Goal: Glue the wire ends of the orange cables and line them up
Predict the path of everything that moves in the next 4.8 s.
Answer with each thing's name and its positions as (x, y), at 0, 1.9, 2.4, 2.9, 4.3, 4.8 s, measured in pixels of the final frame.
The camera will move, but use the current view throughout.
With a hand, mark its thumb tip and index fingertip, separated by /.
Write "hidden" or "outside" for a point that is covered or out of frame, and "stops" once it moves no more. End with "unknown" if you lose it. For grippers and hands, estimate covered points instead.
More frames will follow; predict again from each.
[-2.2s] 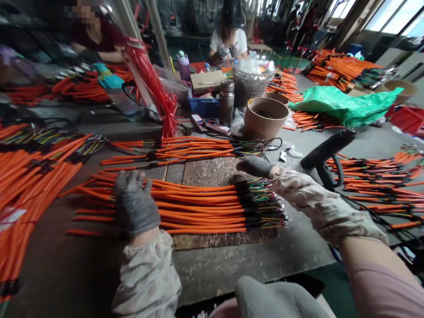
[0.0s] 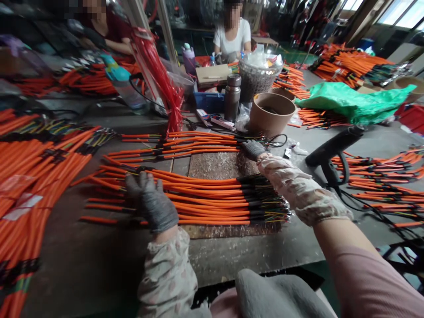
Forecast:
orange cable with black sleeves: hidden (197, 154) (187, 157) hidden hidden hidden
orange cable with black sleeves: hidden hidden hidden hidden (202, 146) (189, 177)
left hand: (152, 177)/(132, 170) (178, 161)/(181, 160) (154, 138)/(163, 141) (122, 187)/(115, 185) (154, 123)/(160, 119) unknown
right hand: (242, 149)/(242, 147) (256, 152)/(252, 148) (247, 170)/(244, 169) unknown

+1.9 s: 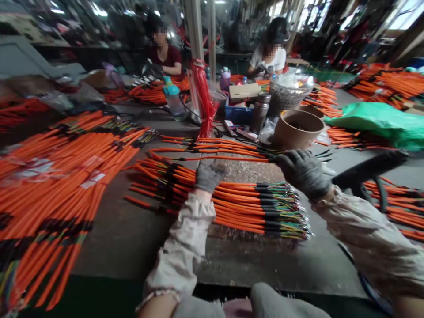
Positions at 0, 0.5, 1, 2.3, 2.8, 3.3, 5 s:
orange cable with black sleeves: hidden hidden hidden (229, 151) (211, 178) hidden hidden
left hand: (206, 162)/(209, 161) (193, 140)/(200, 143) (164, 175)/(159, 173) (193, 129)/(199, 126) unknown
right hand: (278, 162)/(273, 159) (266, 179)/(263, 178) unknown

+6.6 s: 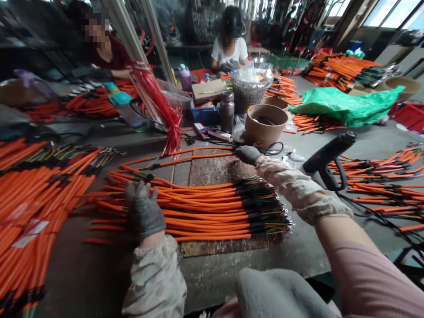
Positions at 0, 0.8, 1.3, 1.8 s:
orange cable with black sleeves: (193, 158) (199, 167) (186, 187) hidden
left hand: (147, 189)/(134, 184) (163, 155)/(170, 160) (158, 185)/(156, 186) (162, 199)/(159, 190)
right hand: (242, 182)/(240, 180) (245, 171)/(245, 172) (234, 177)/(236, 176) (230, 149)/(231, 144)

